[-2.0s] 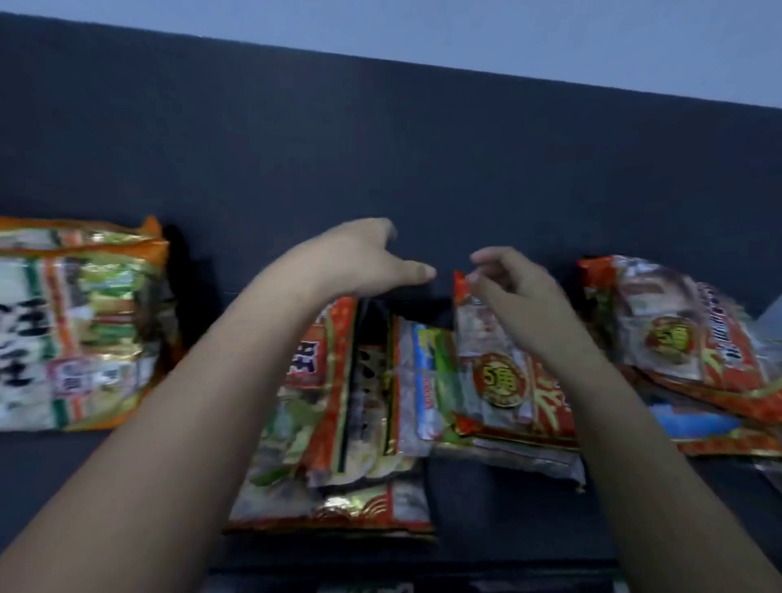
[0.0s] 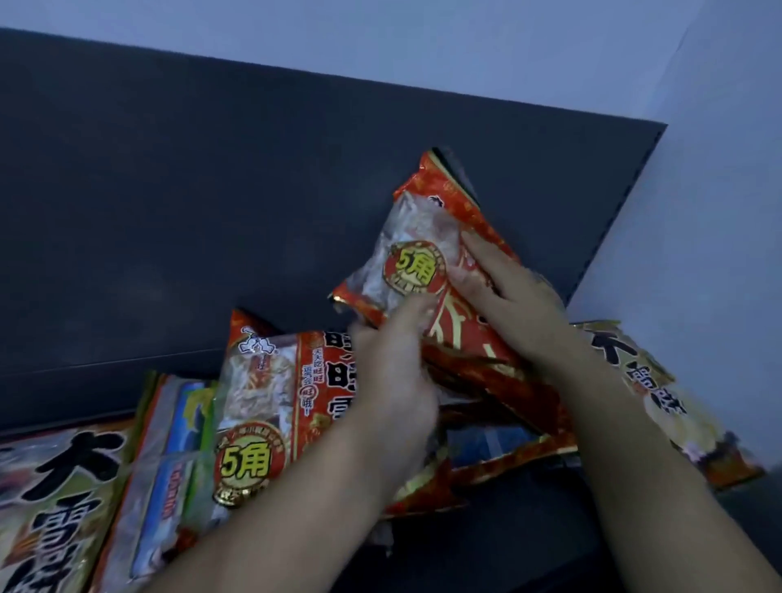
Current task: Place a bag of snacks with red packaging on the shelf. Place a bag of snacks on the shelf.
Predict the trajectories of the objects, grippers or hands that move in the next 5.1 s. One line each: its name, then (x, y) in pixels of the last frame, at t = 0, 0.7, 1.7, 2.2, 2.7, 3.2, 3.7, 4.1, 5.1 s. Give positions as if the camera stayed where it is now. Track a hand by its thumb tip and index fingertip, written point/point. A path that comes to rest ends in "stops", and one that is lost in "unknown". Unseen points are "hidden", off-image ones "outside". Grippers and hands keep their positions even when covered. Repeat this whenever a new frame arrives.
red rice cracker bag with clear top edge: (458, 281) (429, 318) (422, 324) stops
white and gold rice cracker bag: (55, 507) (55, 507) outside outside outside outside outside outside hidden
left hand: (432, 290)/(414, 282) (406, 335)/(375, 274) outside outside outside outside outside outside (579, 561)/(537, 473)
right hand: (453, 260)/(459, 224) (439, 284)/(459, 252) outside/(49, 559) outside/(92, 478) outside/(20, 508) outside/(46, 352) outside/(82, 366) outside/(52, 385) (632, 477)/(666, 471)

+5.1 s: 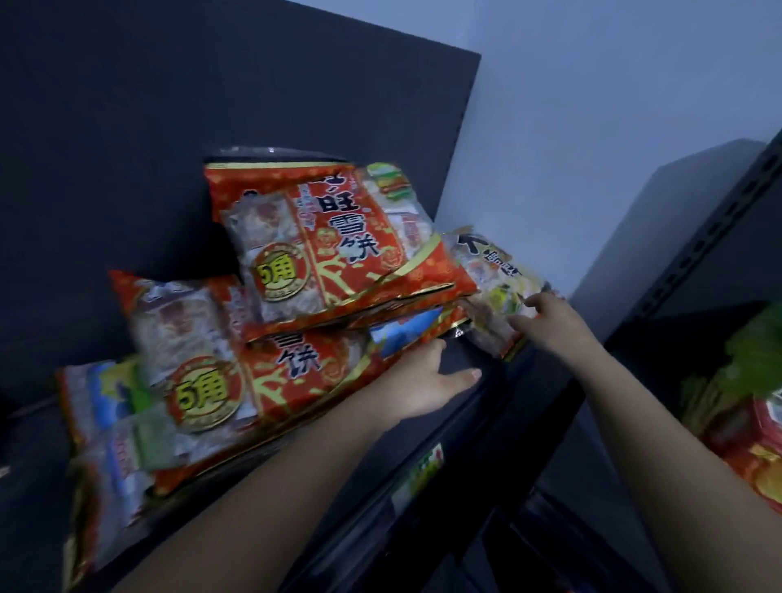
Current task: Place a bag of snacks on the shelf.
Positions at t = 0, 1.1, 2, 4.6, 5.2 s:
pair of white and gold rice cracker bags: (495, 287) (496, 271) (539, 268) hidden outside
left hand: (483, 365)/(444, 332) (506, 305)/(494, 323) (530, 279)/(513, 301) unknown
right hand: (501, 315)/(518, 308) (527, 286)/(559, 293) (537, 270)/(542, 295) outside outside

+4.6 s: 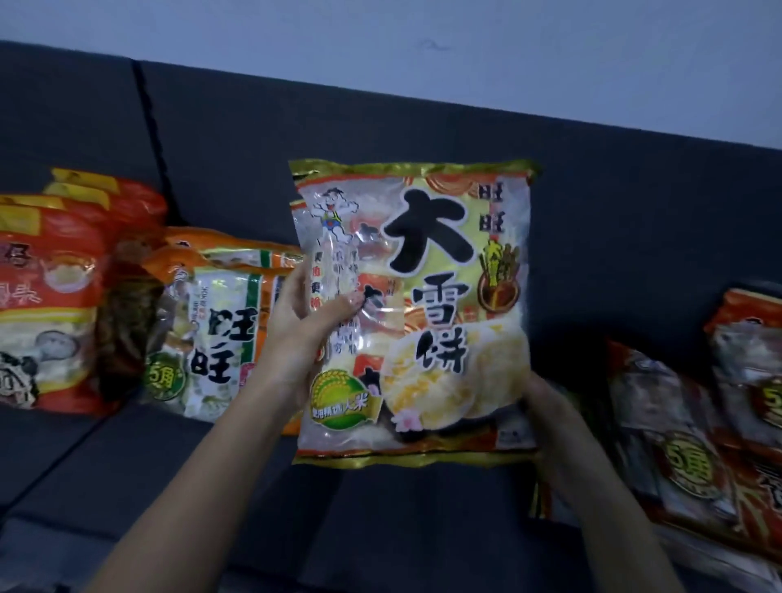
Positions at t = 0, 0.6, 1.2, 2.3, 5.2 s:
pair of white and gold rice cracker bags: (415, 312) (451, 378) (443, 366) (446, 289) (446, 289)
left hand: (363, 299)/(331, 252) (391, 424)/(374, 330) (406, 407)/(378, 337) (579, 517)/(580, 428) unknown
right hand: (510, 391)/(474, 364) (443, 456)/(473, 420) (460, 405)/(497, 361) (555, 511)/(576, 444) unknown

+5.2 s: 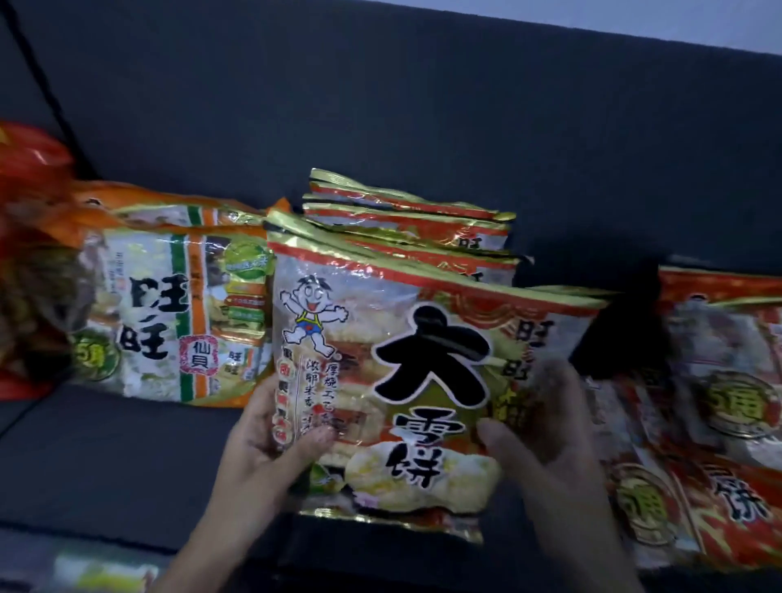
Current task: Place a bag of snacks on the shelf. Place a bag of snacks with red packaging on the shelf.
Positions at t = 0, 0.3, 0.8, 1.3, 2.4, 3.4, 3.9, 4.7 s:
red rice cracker bag: (696, 489) (696, 489) (696, 489) (696, 489) (744, 510) (659, 480) (666, 480) (667, 441)
white and gold rice cracker bag: hidden (386, 386) (388, 372) (379, 374) (414, 385) stops

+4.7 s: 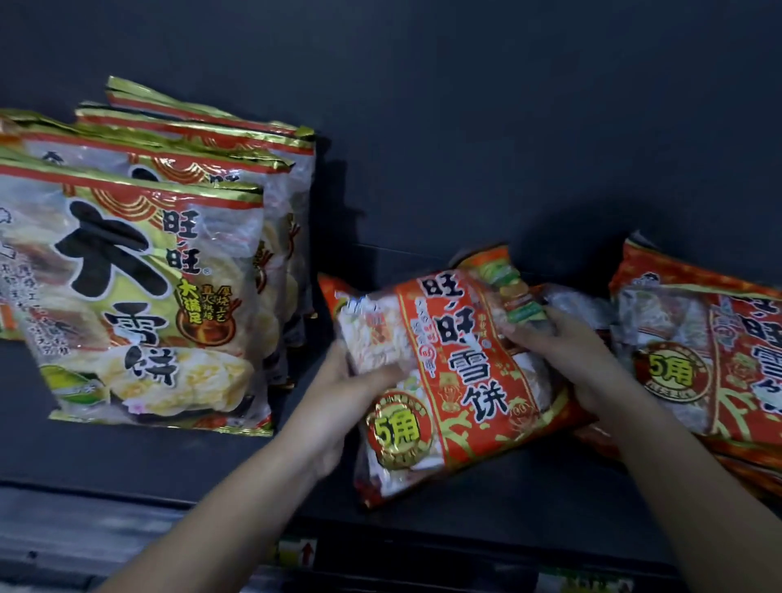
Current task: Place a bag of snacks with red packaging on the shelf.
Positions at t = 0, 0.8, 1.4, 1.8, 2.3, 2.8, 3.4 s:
red rice cracker bag with clear top edge: (721, 355) (721, 355) (721, 355) (721, 355) (765, 368) outside (442, 297)
red rice cracker bag: (452, 367) (435, 277) stops
left hand: (413, 371)/(397, 335) (403, 284)/(354, 254) (437, 338)/(377, 299) (606, 379)/(576, 333) (688, 379)/(655, 350) (683, 376)/(633, 297) (393, 367)/(345, 282)
right hand: (496, 327)/(502, 317) (474, 293)/(482, 282) (557, 274)/(582, 247) outside outside outside (494, 353)/(512, 309)

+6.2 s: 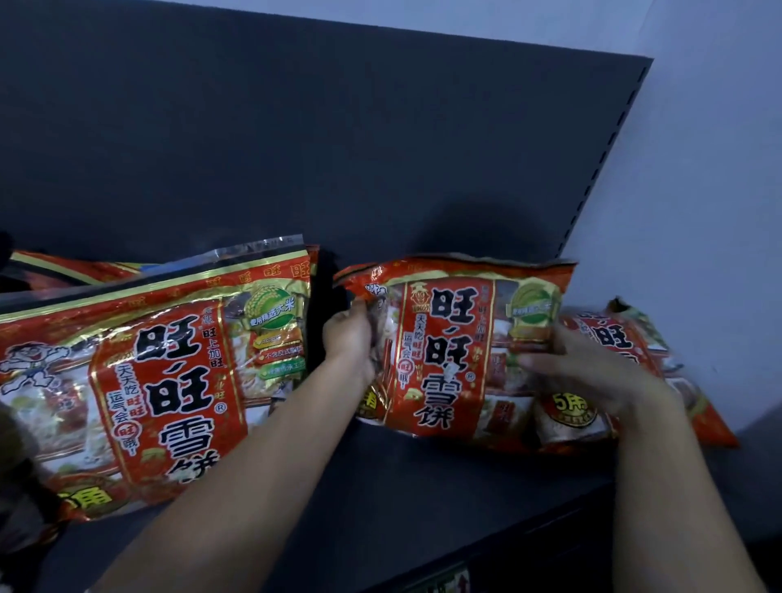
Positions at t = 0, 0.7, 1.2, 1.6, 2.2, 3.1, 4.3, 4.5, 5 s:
red rice cracker bag: (455, 352) (413, 314) (406, 299) (407, 301) (426, 288) stops
red rice cracker bag: (629, 373) (629, 373) (629, 373) (629, 373) (629, 373) (623, 374) (489, 357) (483, 354) (446, 353)
left hand: (367, 294)/(379, 311) (411, 327)/(336, 285) (409, 345)/(345, 307) (405, 342)/(332, 310) (450, 380)/(361, 320) (542, 389)/(541, 407) (415, 382)/(401, 336) (434, 300)/(407, 241) (375, 248)/(375, 250)
right hand: (500, 372)/(493, 330) (445, 322)/(471, 281) (431, 325)/(454, 295) (419, 349)/(446, 297) (458, 314)/(487, 276) (495, 325)/(526, 274) (519, 262)/(503, 258) (508, 256)/(492, 253) (490, 268)/(473, 246)

